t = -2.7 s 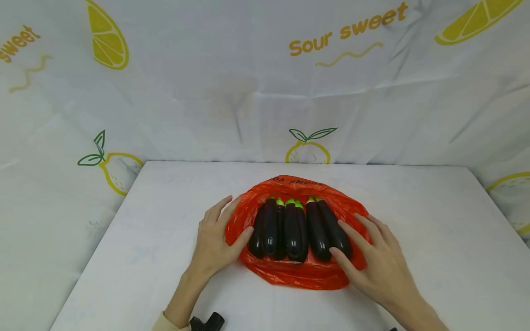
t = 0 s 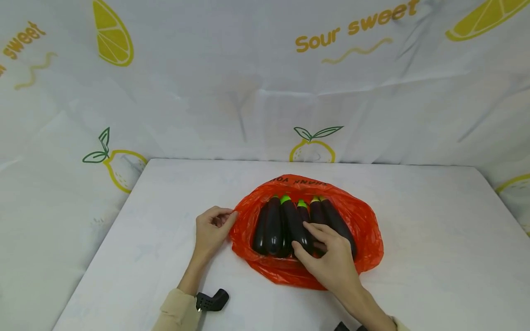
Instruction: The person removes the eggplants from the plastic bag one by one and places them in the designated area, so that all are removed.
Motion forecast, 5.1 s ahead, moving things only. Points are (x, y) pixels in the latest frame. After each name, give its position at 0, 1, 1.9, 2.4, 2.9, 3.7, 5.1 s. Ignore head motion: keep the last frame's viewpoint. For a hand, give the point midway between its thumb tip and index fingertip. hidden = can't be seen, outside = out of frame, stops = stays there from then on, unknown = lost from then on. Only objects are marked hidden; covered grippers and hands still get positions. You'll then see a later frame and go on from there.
dark purple eggplant: (296, 226) (317, 229) (368, 212) (388, 208) (390, 214) stops
right hand: (303, 235) (326, 241) (382, 225) (402, 221) (403, 224) (401, 228) (406, 226)

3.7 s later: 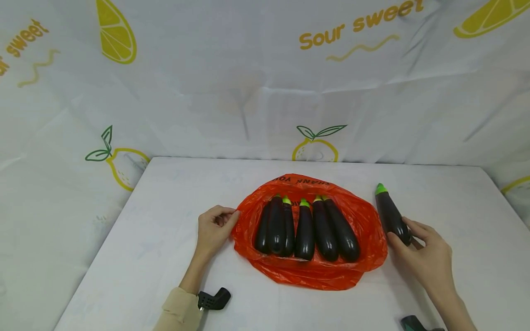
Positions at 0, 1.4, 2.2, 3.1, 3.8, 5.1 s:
right hand: (405, 229) (411, 227) (375, 220) (305, 223) (281, 225) (283, 228)

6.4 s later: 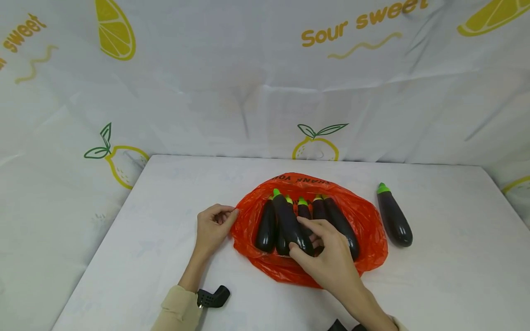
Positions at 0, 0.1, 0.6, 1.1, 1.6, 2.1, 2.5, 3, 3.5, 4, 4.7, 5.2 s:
dark purple eggplant: (291, 223) (293, 222) (301, 219) (320, 211) (352, 203) (376, 200) (395, 200) (412, 201) (417, 205) (414, 209) stops
right hand: (299, 234) (301, 234) (310, 230) (331, 221) (363, 213) (389, 209) (406, 208) (426, 208) (431, 212) (431, 216) stops

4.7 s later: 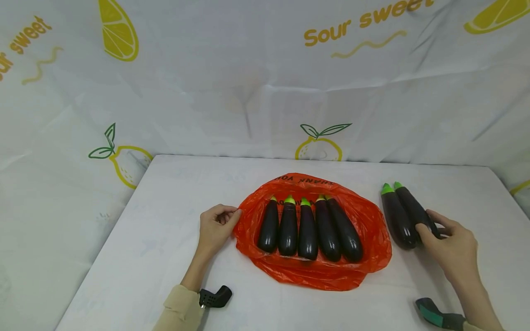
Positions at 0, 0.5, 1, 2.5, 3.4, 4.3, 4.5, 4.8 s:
right hand: (435, 220) (433, 220) (433, 219) (415, 215) (393, 218) (360, 229) (358, 230) (355, 232)

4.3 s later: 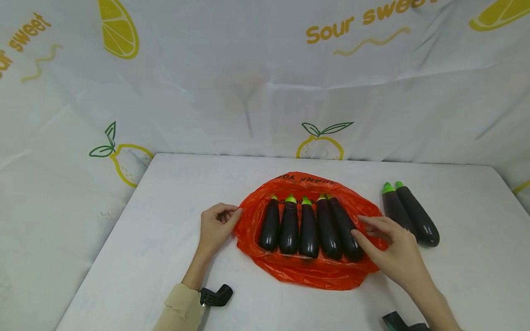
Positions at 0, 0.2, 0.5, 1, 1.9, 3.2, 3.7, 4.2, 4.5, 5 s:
dark purple eggplant: (345, 229) (345, 229) (345, 229) (345, 228) (348, 223) (399, 205) (421, 202) (442, 203) (443, 206) (438, 210)
right hand: (361, 228) (359, 229) (356, 231) (353, 235) (359, 230) (410, 216) (434, 210) (458, 211) (460, 213) (458, 216)

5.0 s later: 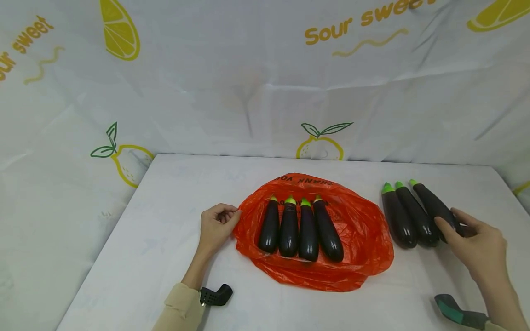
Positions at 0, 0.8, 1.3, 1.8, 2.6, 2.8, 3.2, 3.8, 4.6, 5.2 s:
right hand: (458, 216) (455, 219) (459, 216) (447, 205) (397, 213) (373, 219) (346, 230) (332, 242) (332, 242) (338, 241)

